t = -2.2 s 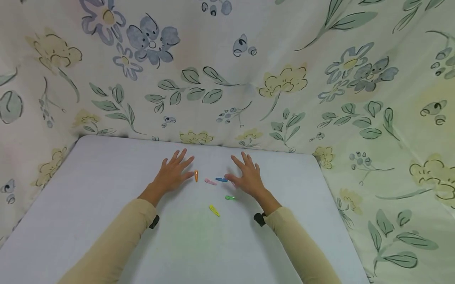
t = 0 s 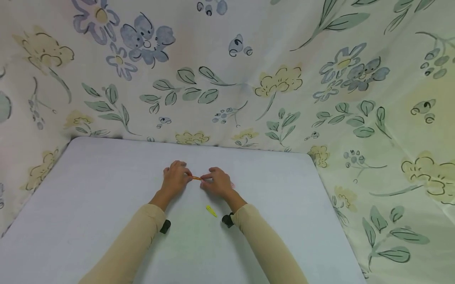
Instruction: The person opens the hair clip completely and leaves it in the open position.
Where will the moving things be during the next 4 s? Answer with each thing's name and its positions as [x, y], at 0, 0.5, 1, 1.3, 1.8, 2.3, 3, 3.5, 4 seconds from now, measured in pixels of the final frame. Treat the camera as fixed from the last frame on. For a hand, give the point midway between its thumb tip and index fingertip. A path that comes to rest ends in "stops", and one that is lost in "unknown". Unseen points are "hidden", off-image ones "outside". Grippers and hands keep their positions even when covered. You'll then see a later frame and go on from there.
orange hair clip: [197, 178] [197, 180] [201, 178] [205, 174] [208, 173] stops
left hand: [190, 179] [191, 181] [195, 179] [198, 175] [203, 171] [204, 170] [205, 169] [204, 170] [203, 175]
right hand: [200, 181] [200, 182] [205, 179] [208, 176] [213, 174] [215, 172] [216, 171] [215, 170] [213, 169]

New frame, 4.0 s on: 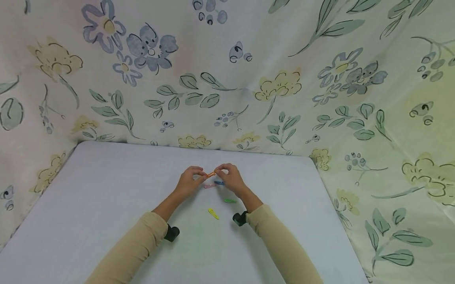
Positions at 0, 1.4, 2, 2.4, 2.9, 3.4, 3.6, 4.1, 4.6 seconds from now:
orange hair clip: [211, 174] [203, 194] stops
pink hair clip: [209, 186] [208, 186] [209, 186] [210, 187] [210, 186] [210, 185] [210, 184] [210, 180] [210, 177]
left hand: [205, 177] [197, 189] [203, 188] [204, 187] [204, 187] [204, 187] [204, 186] [205, 181] [206, 177]
right hand: [215, 172] [209, 186] [213, 185] [213, 185] [214, 186] [214, 186] [214, 185] [215, 181] [216, 177]

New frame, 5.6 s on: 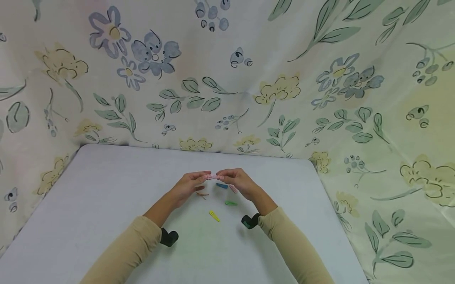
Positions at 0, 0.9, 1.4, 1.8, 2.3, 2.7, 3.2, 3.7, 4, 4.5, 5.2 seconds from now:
pink hair clip: [212, 177] [213, 182] [213, 188] [213, 191] [216, 193] stops
left hand: [208, 177] [207, 182] [207, 189] [207, 192] [207, 192] [209, 189] [214, 185] stops
right hand: [217, 179] [218, 183] [218, 188] [218, 192] [223, 187] stops

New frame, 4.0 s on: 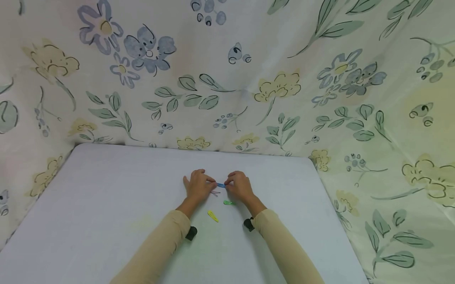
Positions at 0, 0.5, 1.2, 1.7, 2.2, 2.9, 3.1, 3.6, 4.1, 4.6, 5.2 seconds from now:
blue hair clip: [221, 185] [221, 186] [220, 186] [222, 181] [219, 177] stops
right hand: [225, 187] [225, 187] [225, 187] [226, 183] [223, 179] stops

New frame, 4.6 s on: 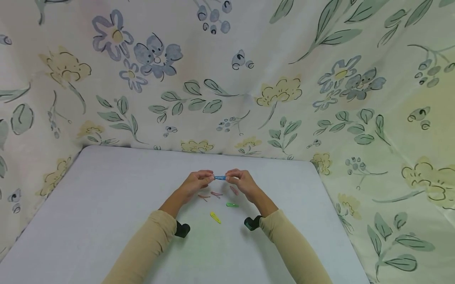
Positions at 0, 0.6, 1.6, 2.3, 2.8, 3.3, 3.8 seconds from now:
blue hair clip: [220, 177] [220, 180] [219, 185] [220, 187] [221, 187] hidden hidden
left hand: [214, 179] [213, 180] [213, 185] [213, 186] [214, 185] [225, 188] [228, 189]
right hand: [224, 179] [225, 180] [225, 185] [226, 187] [232, 187] [235, 193] [236, 194]

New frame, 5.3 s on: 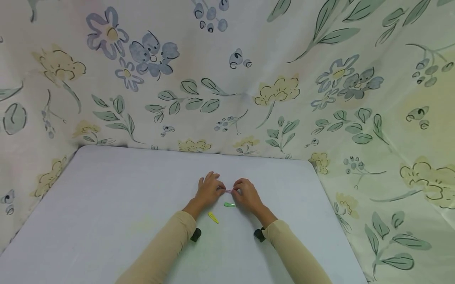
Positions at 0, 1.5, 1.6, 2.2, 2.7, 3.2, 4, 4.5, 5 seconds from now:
pink hair clip: [229, 191] [230, 171] [230, 171] [230, 169] [231, 172] [230, 179] [230, 188] [229, 190] [228, 193]
left hand: [224, 192] [224, 172] [223, 172] [223, 171] [225, 172] [225, 180] [224, 189] stops
right hand: [232, 193] [234, 171] [233, 170] [233, 169] [235, 170] [235, 177] [234, 187] stops

